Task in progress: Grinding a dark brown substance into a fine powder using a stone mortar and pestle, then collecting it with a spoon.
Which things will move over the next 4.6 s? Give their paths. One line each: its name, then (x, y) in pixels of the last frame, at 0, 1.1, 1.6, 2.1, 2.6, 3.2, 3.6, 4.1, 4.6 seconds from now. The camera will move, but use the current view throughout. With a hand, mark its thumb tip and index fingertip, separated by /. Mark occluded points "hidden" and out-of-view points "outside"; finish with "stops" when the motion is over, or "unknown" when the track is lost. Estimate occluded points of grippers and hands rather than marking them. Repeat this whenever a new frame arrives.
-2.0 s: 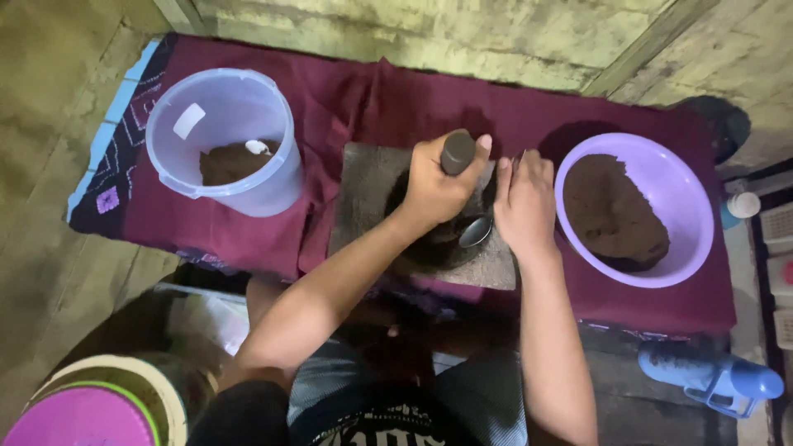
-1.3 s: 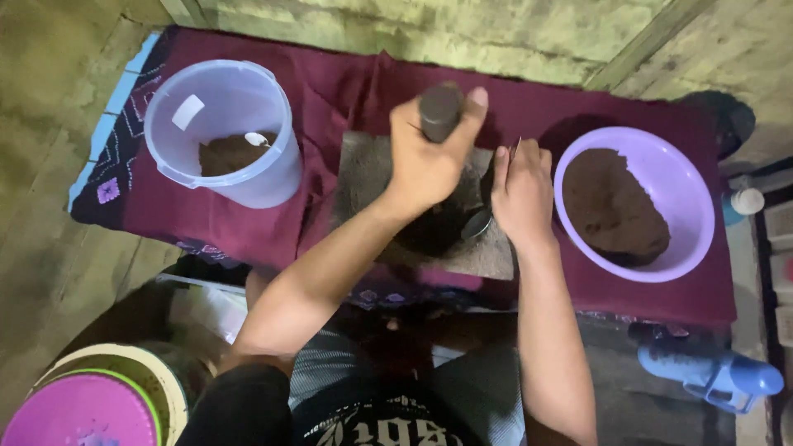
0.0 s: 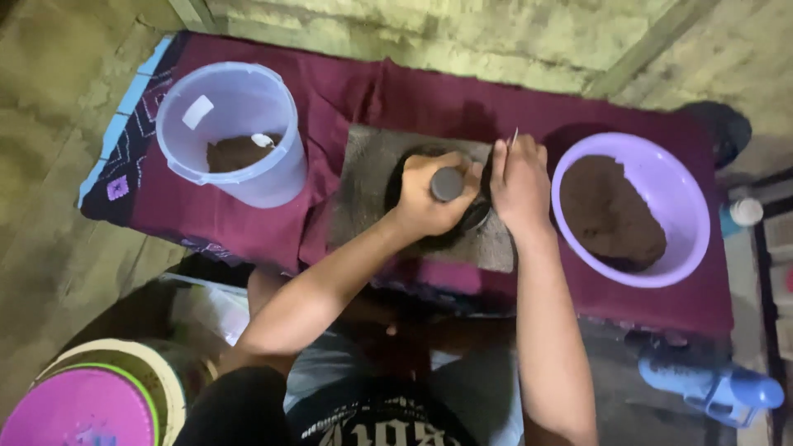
dark cylindrical pestle: (445, 188) (393, 138) (434, 163) (441, 177) (468, 143) (454, 112) stops
metal spoon: (484, 217) (483, 212) (485, 216) (484, 213) (483, 211) (470, 192) (467, 198) (463, 206) (451, 214)
left hand: (476, 162)/(456, 190) (442, 120)/(434, 158) (486, 141)/(465, 175) (487, 156)/(470, 188) (497, 134)/(475, 148) (468, 119)/(447, 116) (461, 120)/(447, 116) (461, 121)/(445, 111) (465, 122)/(447, 109)
right hand: (501, 139)/(503, 153) (501, 144)/(505, 158) (504, 145)/(506, 163) (498, 143)/(503, 156) (497, 140)/(505, 157) (490, 145)/(491, 147) (458, 176)/(460, 169) (455, 202)/(465, 199) (464, 189)/(465, 202)

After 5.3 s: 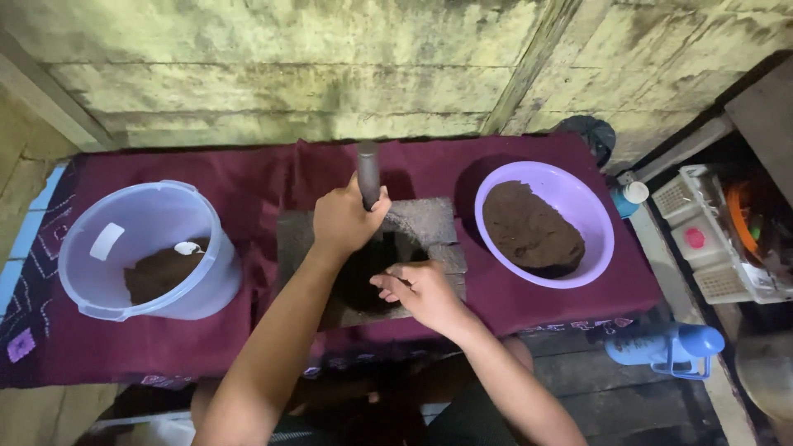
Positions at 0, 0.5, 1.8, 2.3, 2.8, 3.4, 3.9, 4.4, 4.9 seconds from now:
dark cylindrical pestle: (369, 192) (371, 191) (375, 191) (374, 196) (374, 197) (374, 197) (357, 210) (354, 212) (359, 204)
metal spoon: (394, 280) (392, 283) (375, 284) (398, 274) (409, 281) (410, 249) (394, 239) (390, 246) hidden
left hand: (387, 196)/(365, 194) (387, 198)/(365, 195) (388, 204)/(365, 181) (388, 206)/(365, 181) (388, 204)/(366, 181) (385, 206)/(365, 182) (376, 201)/(358, 219) (376, 205)/(357, 218) (376, 205)/(358, 211)
right hand: (379, 277)/(374, 284) (382, 281)/(375, 282) (379, 280)/(370, 283) (404, 265)/(397, 271) (423, 257)/(421, 259) (425, 244)/(426, 242) (400, 243)/(386, 244) (394, 240)/(385, 243) (395, 248)/(394, 249)

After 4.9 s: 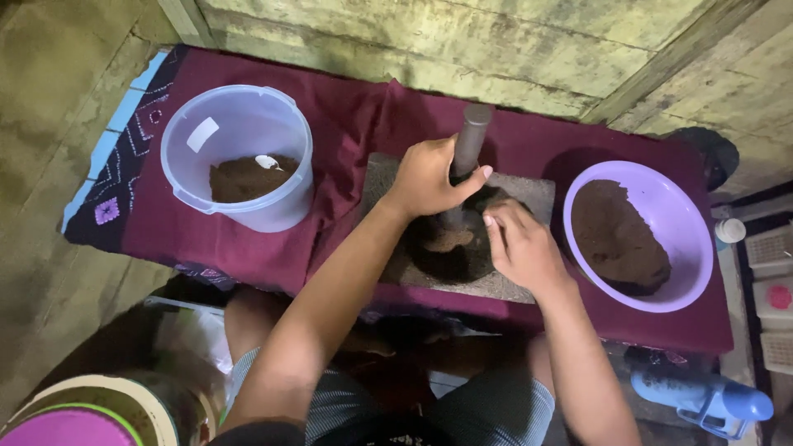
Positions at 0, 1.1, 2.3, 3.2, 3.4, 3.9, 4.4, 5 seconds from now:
dark cylindrical pestle: (465, 161) (488, 181) (469, 188) (480, 184) (464, 186) (447, 197) (459, 199) (471, 187)
left hand: (483, 168)/(461, 169) (527, 166)/(502, 192) (507, 165)/(489, 207) (514, 163)/(493, 198) (510, 159)/(491, 201) (498, 166)/(484, 209) (510, 169)/(492, 212) (514, 165)/(497, 206)
right hand: (485, 218)/(483, 218) (517, 183)/(517, 174) (516, 180)/(515, 170) (517, 180)/(516, 163) stops

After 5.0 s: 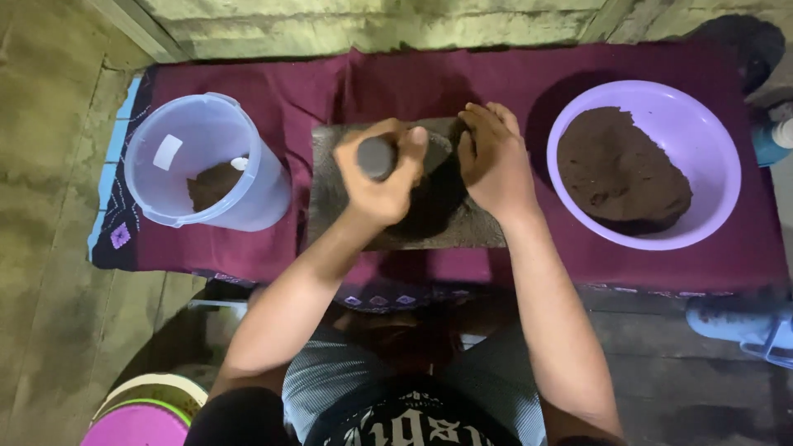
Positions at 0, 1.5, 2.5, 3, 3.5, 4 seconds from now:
dark cylindrical pestle: (377, 160) (342, 182) (363, 153) (395, 130) (388, 128) (386, 124)
left hand: (419, 126)/(409, 175) (391, 140)/(384, 188) (406, 121)/(404, 164) (418, 129)/(396, 134) (408, 118)/(384, 141) (405, 117)/(377, 141)
right hand: (467, 132)/(463, 116) (479, 131)/(465, 111) (495, 138)/(480, 126) (483, 140)/(472, 133) (440, 178)/(435, 164) (444, 184)/(438, 181)

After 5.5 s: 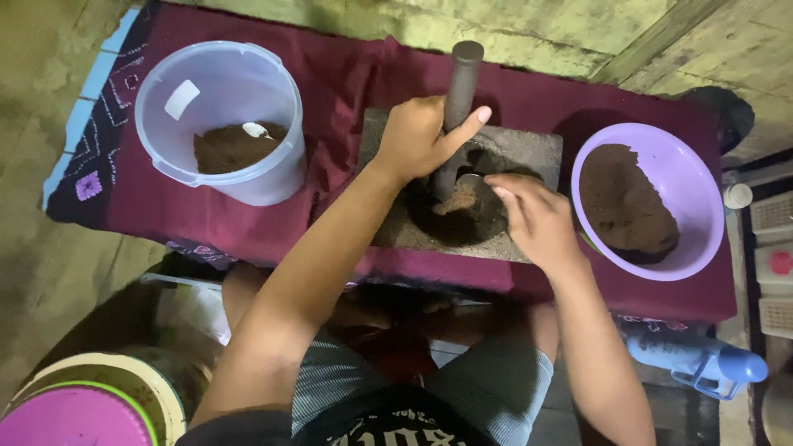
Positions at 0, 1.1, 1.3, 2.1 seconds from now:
metal spoon: (481, 178) (493, 158) (493, 159) (474, 198)
left hand: (483, 116)/(446, 134) (480, 139)/(454, 149) (485, 138)/(453, 146) (483, 135)/(450, 134)
right hand: (501, 185)/(489, 182) (481, 157)/(479, 158) (494, 153)/(491, 157) (501, 193)/(494, 192)

